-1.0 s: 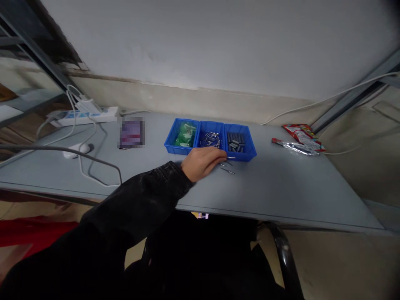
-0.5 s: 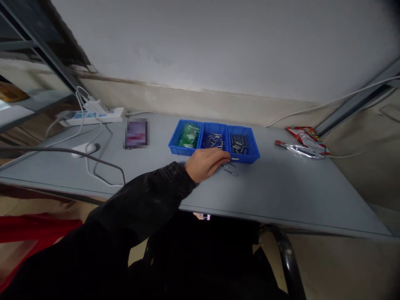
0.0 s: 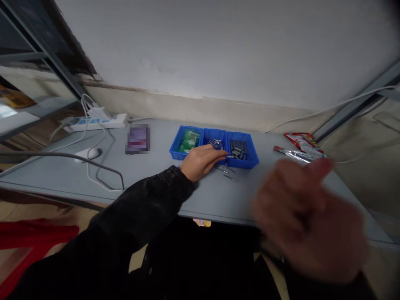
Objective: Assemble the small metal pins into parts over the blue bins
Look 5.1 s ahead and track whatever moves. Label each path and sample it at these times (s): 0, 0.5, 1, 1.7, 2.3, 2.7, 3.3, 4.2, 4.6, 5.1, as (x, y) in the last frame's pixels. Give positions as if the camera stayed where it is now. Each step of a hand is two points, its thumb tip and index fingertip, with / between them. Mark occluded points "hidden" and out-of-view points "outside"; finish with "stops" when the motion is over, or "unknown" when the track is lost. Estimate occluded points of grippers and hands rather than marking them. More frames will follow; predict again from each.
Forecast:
small silver metal pin: (229, 157) (219, 136) (218, 135) (218, 137) (218, 138) (219, 138) (219, 137) hidden hidden hidden
small silver metal pin: hidden (216, 165) (216, 165) (216, 165) (216, 165) (216, 165) (216, 165) (223, 166) (222, 167) (221, 141)
left hand: (224, 160)/(228, 154) (218, 135)/(218, 135) (215, 135)/(215, 135) (217, 140)/(217, 138) (216, 139)/(216, 139) (215, 138)/(215, 138) (214, 138)/(213, 138) (220, 169)/(221, 166) (219, 170)/(218, 168) (219, 150)/(220, 146)

